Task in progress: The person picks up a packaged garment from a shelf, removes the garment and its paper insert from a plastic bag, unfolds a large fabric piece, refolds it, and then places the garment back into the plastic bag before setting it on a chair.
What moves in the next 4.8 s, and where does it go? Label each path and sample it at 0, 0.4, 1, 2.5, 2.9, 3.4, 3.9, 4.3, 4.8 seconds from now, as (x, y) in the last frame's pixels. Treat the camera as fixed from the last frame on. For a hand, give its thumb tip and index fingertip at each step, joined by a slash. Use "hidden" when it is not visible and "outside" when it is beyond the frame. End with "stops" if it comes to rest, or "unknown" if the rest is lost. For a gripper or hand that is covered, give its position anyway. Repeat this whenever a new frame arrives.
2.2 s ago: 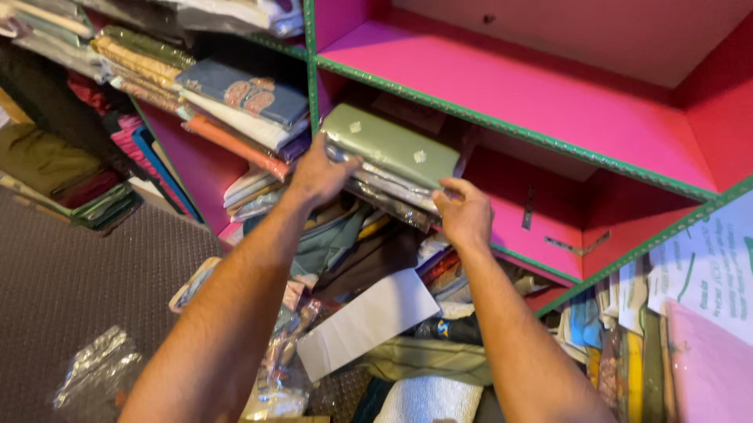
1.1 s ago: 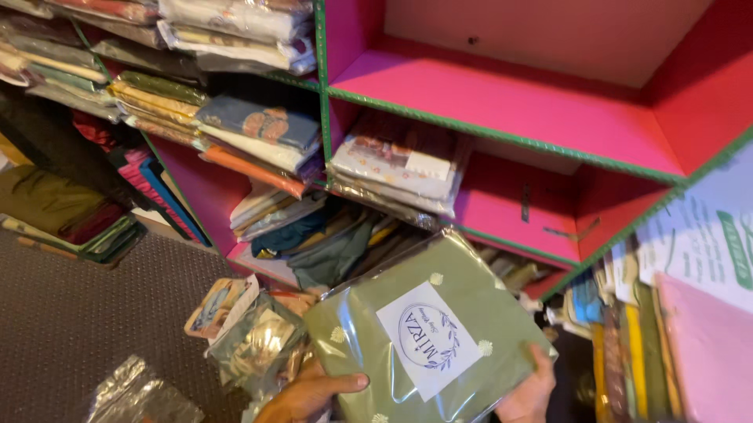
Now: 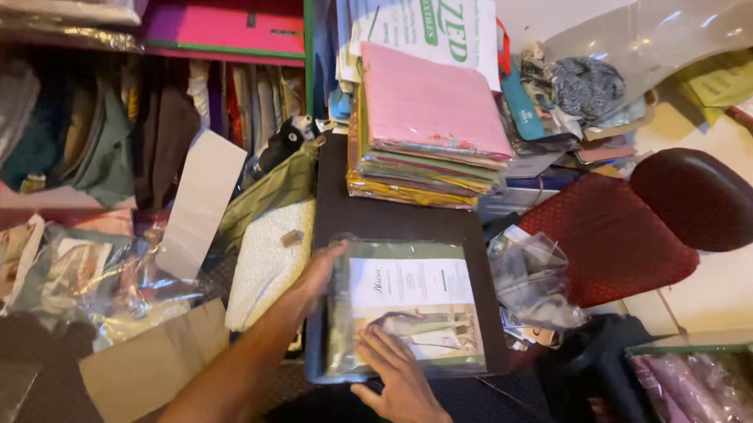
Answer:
green embroidered garment: (406, 308) (403, 306) (396, 306) (490, 241) (416, 294) (402, 297) (417, 287) (416, 288) (371, 295)
clear plastic bag with logo label: (402, 310) (414, 308) (390, 306) (460, 305) (472, 294) (482, 273) stops
printed paper insert with model photo: (414, 309) (410, 304) (405, 312) (385, 237) (389, 299) (388, 301) (519, 283) (459, 284) (459, 281)
left hand: (346, 242)/(357, 249) (408, 344)/(386, 304) (335, 316)/(340, 315) (325, 273)/(307, 233) (351, 315)/(316, 297) (343, 314)/(307, 301) (329, 333)/(309, 329) (320, 331)/(293, 317) (413, 331)/(407, 310)
right hand: (352, 387)/(355, 339) (435, 339)/(454, 306) (436, 338)/(454, 310) (504, 292)/(502, 289) (460, 303)/(460, 294) (438, 312)/(439, 298) (559, 317)/(558, 305) (453, 308)/(446, 316) (411, 285)/(400, 277)

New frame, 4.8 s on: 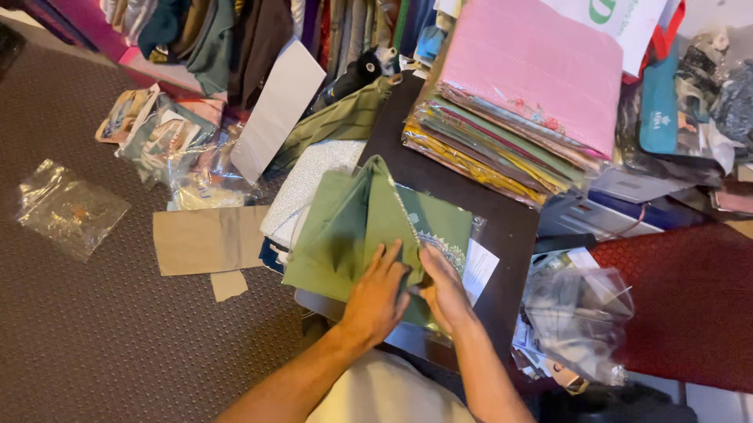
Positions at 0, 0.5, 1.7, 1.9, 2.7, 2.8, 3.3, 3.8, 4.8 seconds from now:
green embroidered garment: (374, 241) (375, 243) (426, 259) (439, 261) (353, 204) (332, 203) (371, 233) stops
pale floral fabric with green border: hidden hidden hidden (430, 292) (399, 246) (394, 245) (485, 235) (420, 266) (443, 281)
left hand: (404, 295)/(406, 272) (362, 255)/(349, 245) (411, 258)/(414, 248) (391, 248)/(397, 244) (239, 156)/(237, 149) (208, 156)/(197, 153) (229, 189)/(214, 174) (366, 256)/(359, 249) (399, 258)/(388, 239)
right hand: (422, 249)/(417, 239) (417, 258)/(418, 241) (472, 287)/(479, 272) (450, 260)/(457, 260) (442, 271)/(449, 270) (442, 270)/(447, 268) (508, 255)/(511, 214) (409, 343)/(413, 322) (503, 291)/(500, 285)

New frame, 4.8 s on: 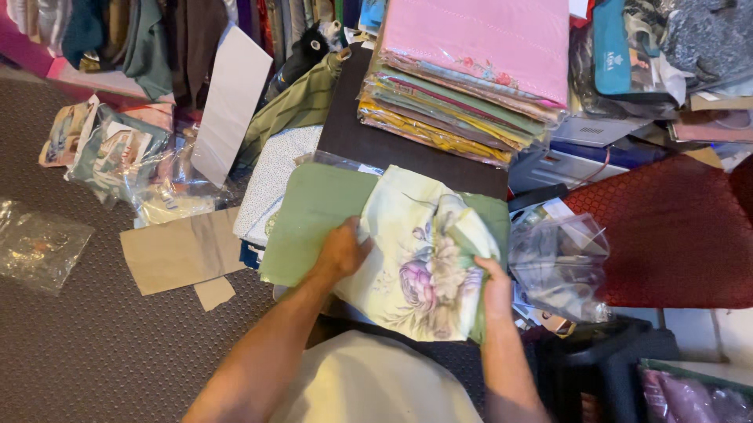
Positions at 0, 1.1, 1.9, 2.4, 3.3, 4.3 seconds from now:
pale floral fabric with green border: (418, 256) (389, 236) (401, 242) (404, 222) (392, 200) (396, 206)
left hand: (372, 241)/(359, 223) (440, 271)/(438, 284) (435, 240)/(407, 233) (307, 146)/(302, 133) (269, 157)/(254, 143) (365, 163)/(365, 158)
right hand: (476, 257)/(474, 251) (434, 281)/(462, 249) (482, 255)/(485, 263) (532, 216)/(543, 204) (531, 203)/(544, 189) (462, 204)/(477, 198)

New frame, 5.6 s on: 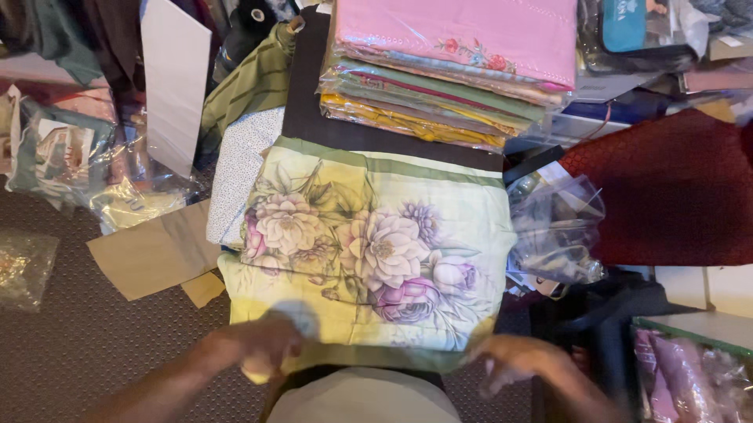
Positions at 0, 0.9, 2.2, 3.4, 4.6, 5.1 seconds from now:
pale floral fabric with green border: (371, 253) (379, 244) (353, 298) outside (331, 386) (377, 257)
left hand: (282, 379)/(300, 361) (357, 191)/(353, 187) outside/(255, 405) outside (140, 402)/(136, 382) (222, 179)/(220, 159)
right hand: (486, 397)/(465, 364) (445, 214)/(449, 215) (426, 416)/(435, 403) outside outside/(519, 422) (521, 204)/(532, 205)

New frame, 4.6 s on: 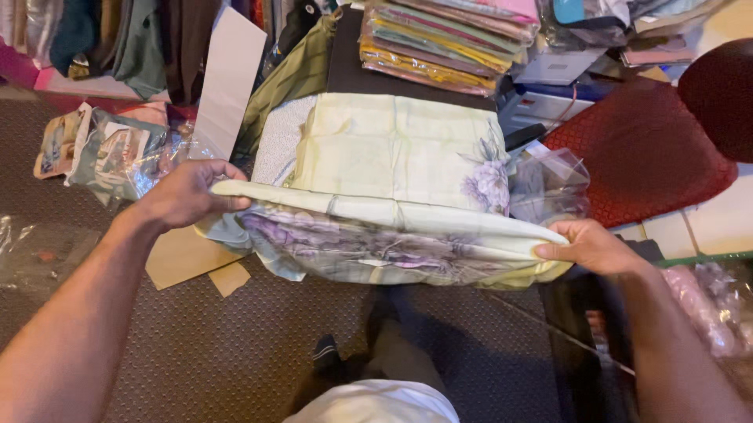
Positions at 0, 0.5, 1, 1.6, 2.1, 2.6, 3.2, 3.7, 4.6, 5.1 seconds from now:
pale floral fabric with green border: (388, 206) (408, 161) (408, 155) (404, 162) (400, 166) (397, 179) (393, 179) (401, 186) (397, 161) (400, 141)
left hand: (247, 207)/(245, 192) (291, 97)/(290, 83) (329, 92)/(328, 65) (300, 154)/(272, 150) (302, 230)/(324, 234) (294, 241)/(307, 242) (248, 222)/(260, 232) (269, 252)/(256, 250) (184, 107)/(163, 95) (231, 63)/(240, 69)
right hand: (537, 252)/(538, 252) (515, 120)/(523, 123) (481, 107)/(490, 93) (494, 156)/(509, 146) (430, 233)/(445, 199) (400, 270)/(400, 256) (511, 272)/(515, 276) (532, 302)/(545, 292) (591, 179)/(589, 178) (548, 115)/(547, 120)

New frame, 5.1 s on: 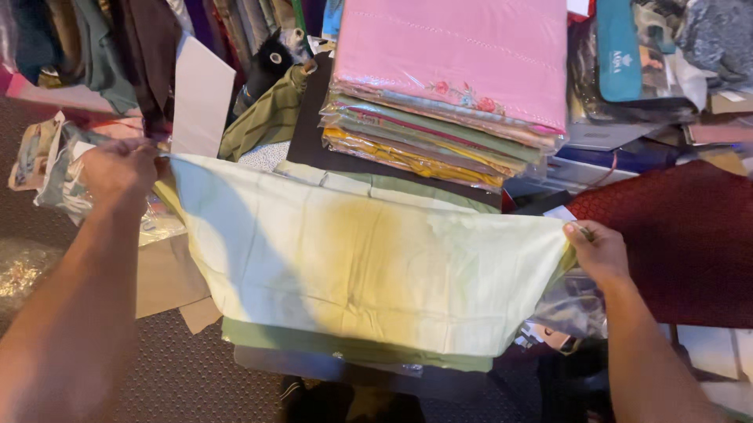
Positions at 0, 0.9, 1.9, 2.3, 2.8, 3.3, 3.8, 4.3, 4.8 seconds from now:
pale floral fabric with green border: (365, 258) (368, 246) (294, 246) (186, 256) (340, 271) (378, 268) (362, 272) (382, 276) (408, 277)
left hand: (150, 151)/(162, 159) (324, 260)/(308, 222) (123, 232)/(137, 209) outside (352, 388)/(365, 316) (286, 277)/(256, 255) (259, 273)/(260, 261) (410, 331)/(410, 271) (375, 295)/(355, 266)
right hand: (569, 229)/(567, 230) (386, 282)/(407, 237) (380, 329)/(370, 278) (303, 364)/(301, 317) (415, 260)/(408, 257) (477, 263)/(495, 259) (450, 292)/(476, 271) (411, 266)/(403, 269) (429, 275)/(468, 259)

